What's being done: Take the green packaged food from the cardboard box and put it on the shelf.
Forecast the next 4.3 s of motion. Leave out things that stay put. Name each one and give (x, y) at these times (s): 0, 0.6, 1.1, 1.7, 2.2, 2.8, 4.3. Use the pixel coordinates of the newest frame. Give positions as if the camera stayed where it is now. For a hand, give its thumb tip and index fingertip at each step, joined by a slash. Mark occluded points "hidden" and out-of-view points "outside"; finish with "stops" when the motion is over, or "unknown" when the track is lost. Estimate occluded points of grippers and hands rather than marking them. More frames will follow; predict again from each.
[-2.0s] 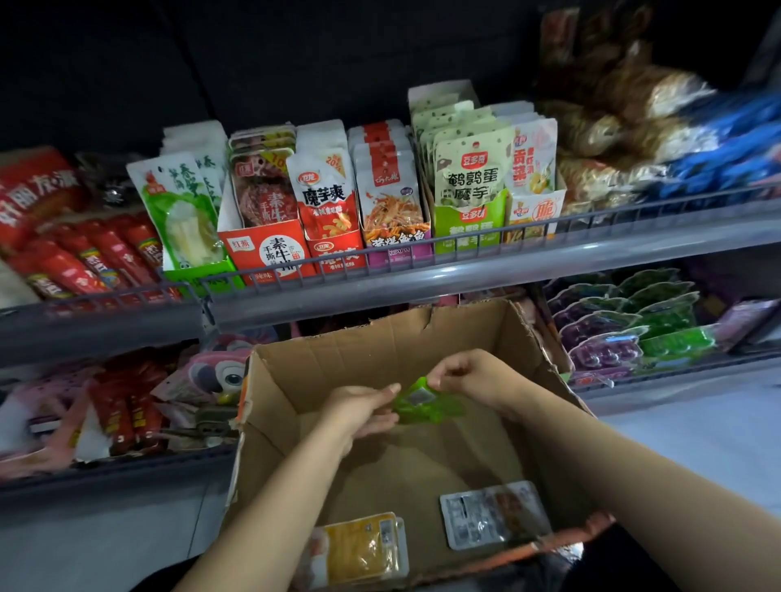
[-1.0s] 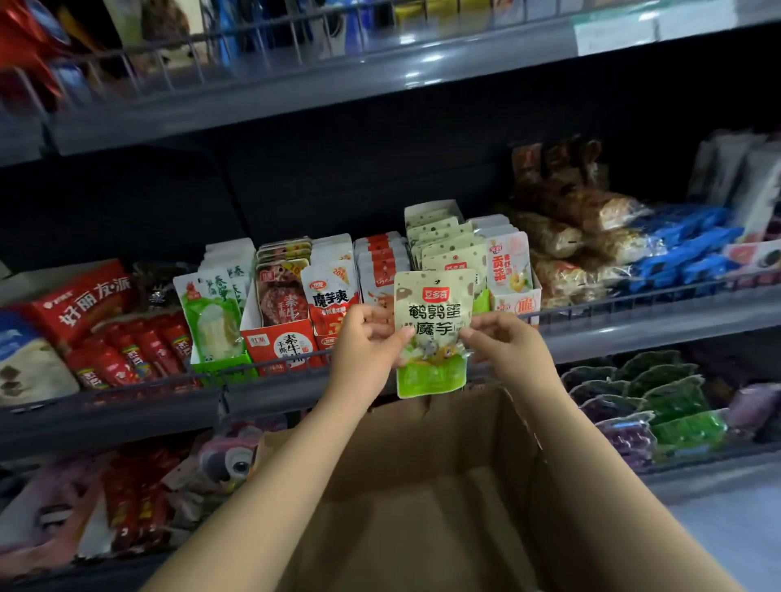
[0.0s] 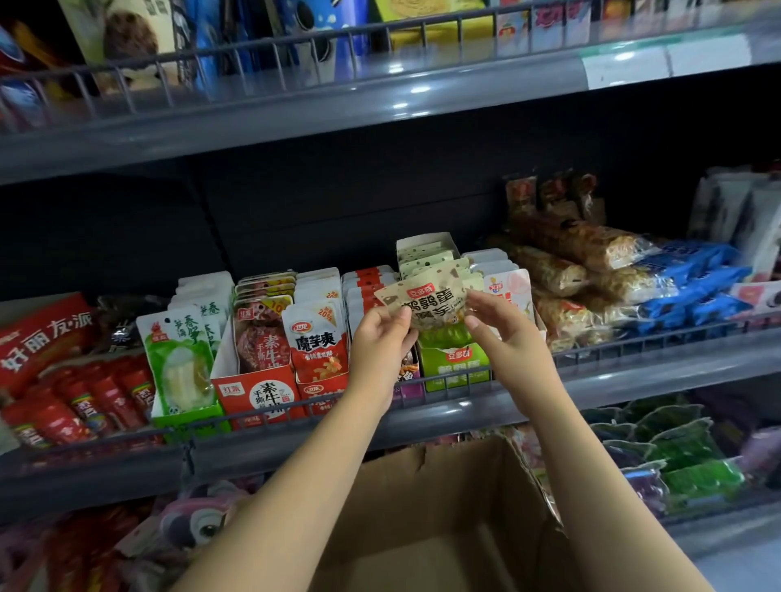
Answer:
green quail egg konjac snack packet: (436, 305) (452, 319) (457, 323) stops
orange and white snack packet with silver back: outside outside outside outside outside outside (389, 451)
left hand: (407, 311)/(411, 315) (435, 319)/(429, 345) (433, 336)/(417, 331) (450, 580)/(441, 573) outside outside (361, 484)/(343, 457)
right hand: (466, 317)/(462, 289) (482, 336)/(485, 330) (489, 336)/(495, 315) (464, 564)/(463, 544) outside outside (416, 430)/(429, 376)

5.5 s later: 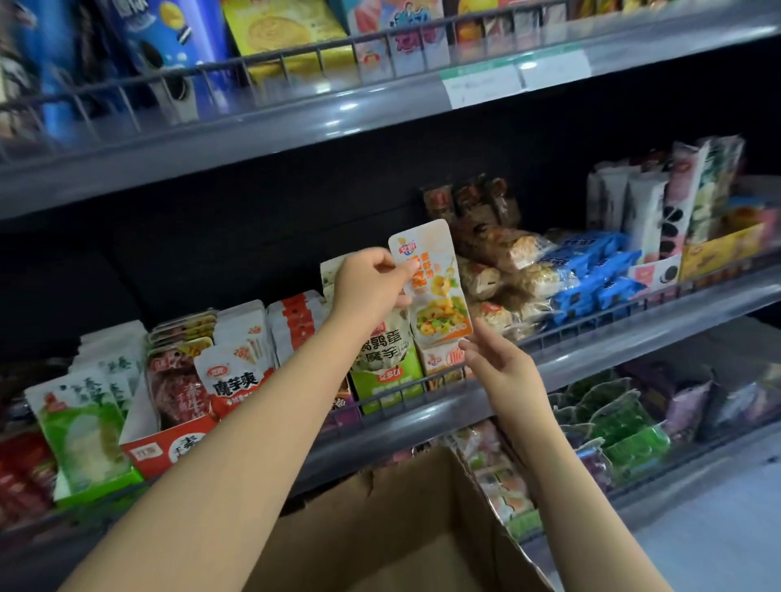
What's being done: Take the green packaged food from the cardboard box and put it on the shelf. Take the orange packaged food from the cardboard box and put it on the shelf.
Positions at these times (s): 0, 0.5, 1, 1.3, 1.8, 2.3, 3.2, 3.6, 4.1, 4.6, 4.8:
orange and white snack packet with silver back: (431, 284) (427, 288) (437, 320) stops
orange and white snack packet with yellow back: outside outside outside outside outside outside outside outside outside (323, 560) (335, 509)
left hand: (414, 262)/(405, 275) (405, 266)/(397, 258) (429, 269)/(427, 279) (427, 272)/(427, 281) (375, 374)/(382, 361) outside outside outside outside (328, 557)/(330, 531) (316, 486)/(296, 440)
right hand: (465, 351)/(474, 318) (452, 361)/(453, 321) (449, 374)/(460, 323) (449, 376)/(461, 325) (391, 430)/(386, 416) outside outside outside (362, 561)/outside (376, 551)/(357, 512) (383, 521)/(363, 473)

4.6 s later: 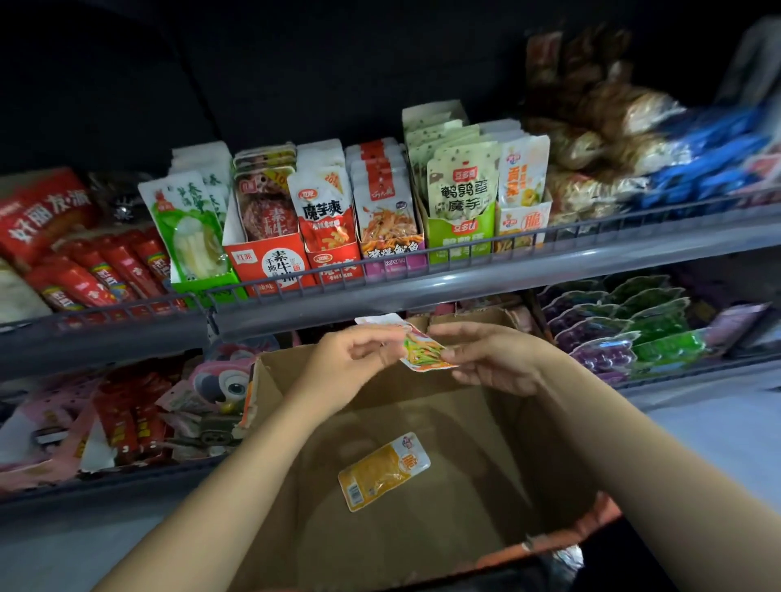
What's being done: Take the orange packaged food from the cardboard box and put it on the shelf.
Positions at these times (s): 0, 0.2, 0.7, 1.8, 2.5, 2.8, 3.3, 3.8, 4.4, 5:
orange and white snack packet with yellow back: (409, 343) (424, 307) (497, 213) (535, 160) (527, 177) stops
orange and white snack packet with yellow back: (383, 471) (383, 471) (383, 471) (383, 471) (383, 471) (383, 471) (383, 471) (391, 475) (397, 436) (438, 317)
left hand: (405, 349)/(409, 331) (400, 296)/(385, 258) (476, 160)/(465, 174) (535, 114)/(530, 130) (521, 151)/(528, 130) (516, 171)/(527, 144) (404, 374)/(409, 365) (396, 468)/(380, 445) (404, 427)/(393, 413) (459, 335)/(434, 293)
right hand: (438, 358)/(422, 332) (451, 335)/(435, 300) (523, 248)/(520, 215) (522, 229)/(554, 181) (519, 232)/(549, 193) (519, 232)/(525, 212) (427, 367)/(427, 358) (414, 465)/(416, 451) (419, 401)/(419, 409) (457, 290)/(449, 309)

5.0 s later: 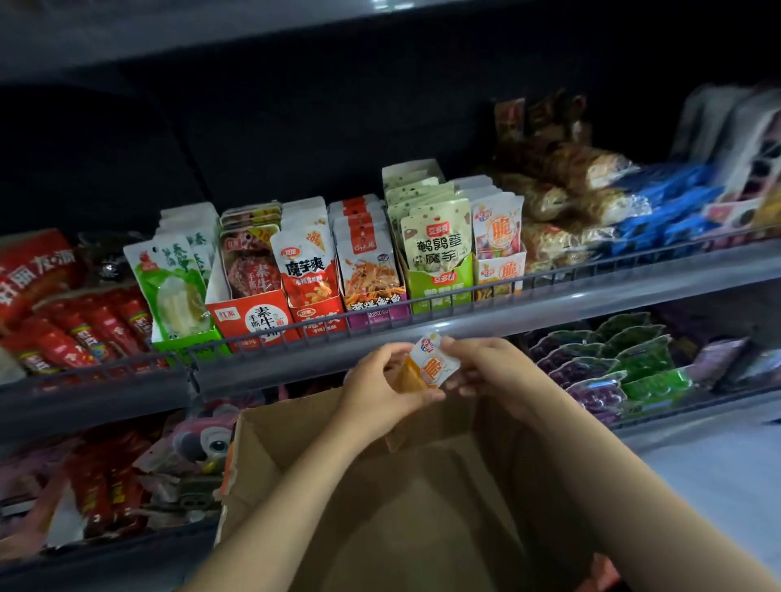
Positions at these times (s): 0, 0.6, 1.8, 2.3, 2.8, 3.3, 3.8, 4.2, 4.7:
orange and white snack packet with yellow back: (423, 366) (441, 313) (510, 202) (506, 225) (499, 227) (498, 225) (499, 221) (497, 223) (487, 209)
left hand: (443, 389)/(417, 345) (437, 284)/(435, 272) (493, 150)/(506, 126) (498, 191)/(509, 180) (494, 224)/(484, 178) (489, 238)/(479, 205) (488, 227)/(486, 161) (490, 227)/(487, 170) (501, 208)/(490, 143)
right hand: (439, 342)/(432, 362) (462, 340)/(458, 344) (505, 266)/(522, 227) (508, 258)/(526, 226) (510, 217)/(506, 170) (501, 224)/(503, 202) (505, 225)/(514, 175) (501, 234)/(514, 180) (499, 223)/(519, 168)

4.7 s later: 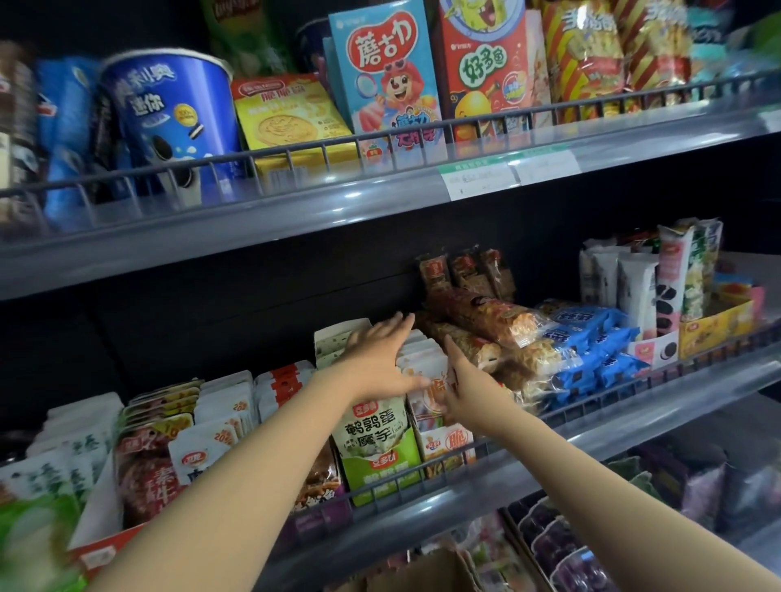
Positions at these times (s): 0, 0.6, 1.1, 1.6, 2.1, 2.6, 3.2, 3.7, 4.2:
white and purple squid snack packet: hidden (312, 464) (312, 464) (312, 464) (312, 464) (312, 464) (309, 452) (305, 438) (300, 438)
left hand: (433, 375)/(413, 308) (375, 401)/(321, 345) (362, 392)/(342, 339) (347, 379)/(341, 340) (308, 384)/(298, 327) (285, 426)/(278, 377) (282, 409)/(281, 394) (290, 418)/(276, 386) (284, 415)/(277, 376)
right hand: (435, 387)/(446, 328) (372, 388)/(383, 350) (369, 370)/(366, 337) (360, 369)/(356, 340) (319, 373)/(314, 336) (304, 431)/(290, 378) (299, 435)/(313, 405) (294, 421)/(300, 385) (299, 429)/(311, 391)

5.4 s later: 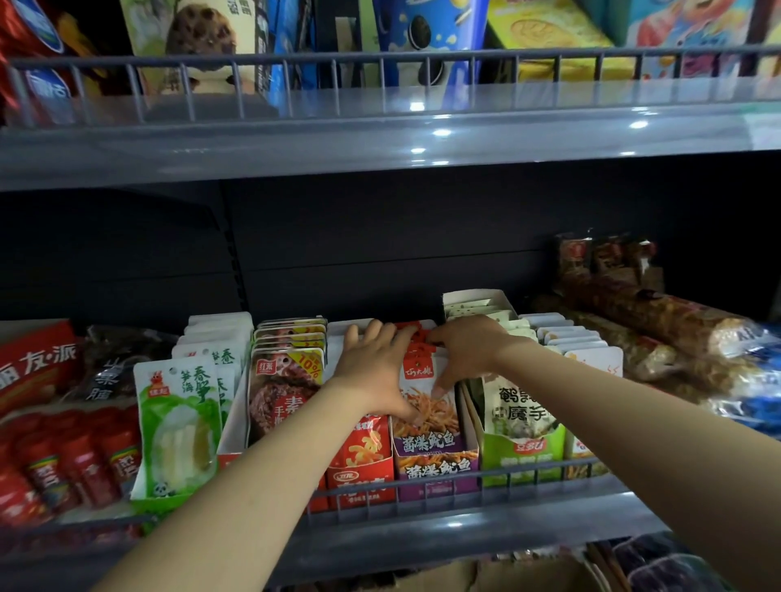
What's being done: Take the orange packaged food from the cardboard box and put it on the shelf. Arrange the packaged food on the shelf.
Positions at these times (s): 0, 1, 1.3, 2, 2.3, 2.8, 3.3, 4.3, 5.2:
red and white konjac snack packet: (364, 433) (364, 433) (364, 433) (355, 407) (351, 408) (348, 408) (357, 405) (360, 407) (364, 407)
left hand: (425, 412)/(417, 315) (426, 402)/(410, 306) (418, 383)/(394, 290) (355, 429)/(348, 351) (361, 413)/(352, 351) (349, 478)/(349, 479) (352, 467)/(346, 469) (348, 417)/(343, 362) (300, 408)/(286, 336)
right hand: (428, 393)/(422, 342) (429, 380)/(419, 311) (418, 370)/(407, 306) (364, 431)/(363, 351) (359, 436)/(358, 356) (355, 441)/(345, 353) (361, 427)/(349, 347) (349, 411)/(346, 329) (307, 373)/(308, 344)

